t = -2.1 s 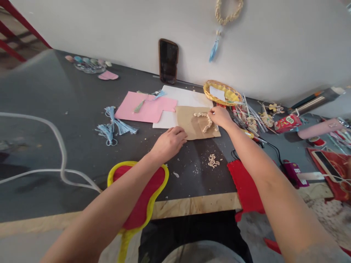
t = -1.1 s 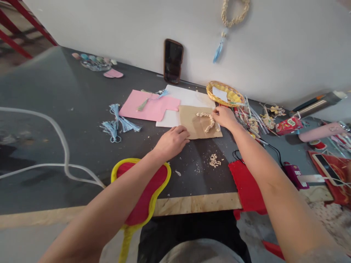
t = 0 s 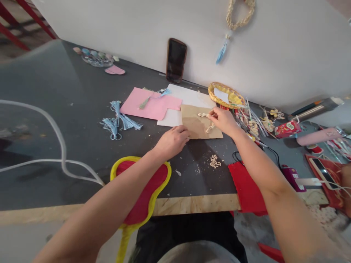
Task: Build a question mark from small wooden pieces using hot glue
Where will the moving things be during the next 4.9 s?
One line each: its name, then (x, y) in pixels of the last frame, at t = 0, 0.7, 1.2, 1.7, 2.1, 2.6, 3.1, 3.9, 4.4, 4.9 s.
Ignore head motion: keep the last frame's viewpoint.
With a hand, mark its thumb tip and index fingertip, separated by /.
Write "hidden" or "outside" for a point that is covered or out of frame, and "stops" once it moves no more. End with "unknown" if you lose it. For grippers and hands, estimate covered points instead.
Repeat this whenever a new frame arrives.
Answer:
left hand: (187, 137)/(189, 137) (187, 138)/(189, 138) (187, 138)/(189, 138) (187, 138)/(189, 138) (187, 139)/(189, 137) (186, 127)/(185, 120) (196, 113)/(198, 108) (197, 114)/(196, 112) stops
right hand: (209, 118)/(209, 117) (199, 112)/(197, 111) (202, 111)/(198, 112) (198, 113)/(198, 114) (206, 110)/(203, 110) (231, 145)/(227, 143) (229, 153)/(224, 153) (226, 153)/(222, 154) (223, 155)/(219, 155) (222, 155)/(217, 156)

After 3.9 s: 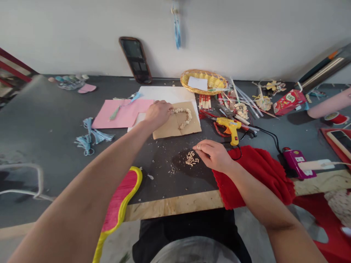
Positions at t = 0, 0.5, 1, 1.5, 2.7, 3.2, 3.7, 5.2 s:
left hand: (170, 111)/(172, 110) (171, 113)/(173, 110) (172, 112)/(173, 111) (175, 112)/(174, 110) (153, 128)/(156, 124) (160, 137)/(157, 127) (159, 137)/(159, 132) (162, 136)/(162, 132)
right hand: (197, 151)/(193, 152) (196, 152)/(193, 154) (195, 153)/(192, 154) (195, 153)/(193, 155) (199, 149)/(195, 149) (205, 143)/(199, 142) (204, 143)/(198, 143) (206, 132)/(203, 124)

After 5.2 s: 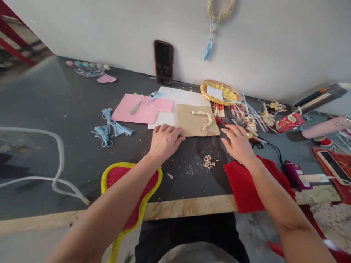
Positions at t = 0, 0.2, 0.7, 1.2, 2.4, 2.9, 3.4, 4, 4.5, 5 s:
left hand: (183, 136)/(182, 132) (183, 137)/(182, 132) (183, 134)/(180, 128) (195, 146)/(196, 142) (207, 156)/(209, 158) (212, 149)/(215, 151) stops
right hand: (224, 138)/(220, 130) (218, 137)/(214, 132) (224, 143)/(218, 142) (214, 158)/(212, 155) (218, 155)/(213, 154) (216, 154)/(213, 150) (212, 156)/(210, 154) (210, 154)/(210, 154) stops

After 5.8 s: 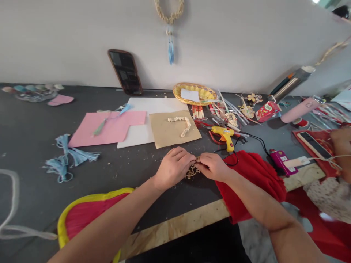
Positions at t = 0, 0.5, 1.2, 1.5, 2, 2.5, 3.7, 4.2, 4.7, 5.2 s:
right hand: (194, 165)/(197, 168) (197, 163)/(197, 165) (190, 117)/(187, 115) (184, 119)/(183, 116) (184, 119)/(183, 118) (184, 119)/(184, 117) (187, 118)/(187, 118) (185, 119)/(186, 116) (179, 121)/(174, 117) (178, 122)/(174, 118)

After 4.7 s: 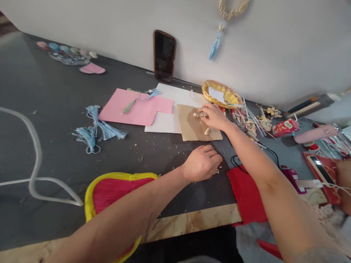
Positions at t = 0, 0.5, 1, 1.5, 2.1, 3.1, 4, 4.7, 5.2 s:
yellow hot glue gun: hidden hidden (243, 141) (247, 142) (288, 136) (273, 147) (242, 157) stops
small wooden piece: hidden hidden hidden hidden (213, 153) (213, 139) (211, 146) (212, 149) (212, 149)
left hand: (220, 162)/(218, 163) (220, 162)/(218, 163) (219, 161)/(218, 162) (217, 157)/(217, 159) (212, 154)/(211, 156) (215, 138)/(212, 137) (214, 149)/(210, 145) (216, 152)/(213, 147) (215, 153)/(212, 147)
right hand: (203, 118)/(199, 113) (202, 118)/(198, 113) (214, 111)/(208, 105) (244, 143)/(248, 139) (269, 137)/(272, 137) (258, 150)/(248, 146) (240, 167)/(231, 167) (238, 167)/(230, 168) (236, 167)/(229, 168)

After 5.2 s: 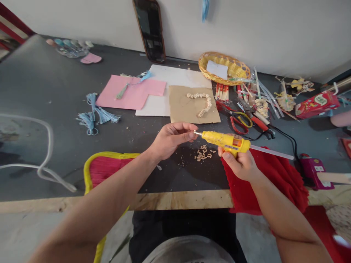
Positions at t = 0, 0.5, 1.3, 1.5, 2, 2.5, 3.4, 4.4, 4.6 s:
yellow hot glue gun: (228, 142) (228, 142) (228, 141) (232, 138) (251, 128) (251, 128) (253, 132) stops
small wooden piece: (195, 131) (195, 131) (195, 131) (194, 130) (194, 131) (192, 128) (192, 128) (190, 125) (189, 126)
left hand: (197, 136)/(196, 129) (197, 135)/(196, 130) (197, 134)/(195, 131) (196, 133)/(194, 130) (195, 134)/(193, 130) (193, 132)/(191, 128) (192, 131)/(190, 127) stops
right hand: (224, 153)/(218, 154) (224, 152)/(218, 154) (224, 152)/(219, 154) (232, 146)/(224, 147) (256, 125)/(252, 124) (259, 125)/(256, 130) (264, 125)/(262, 128) (257, 123)/(254, 121) (251, 127)/(250, 127)

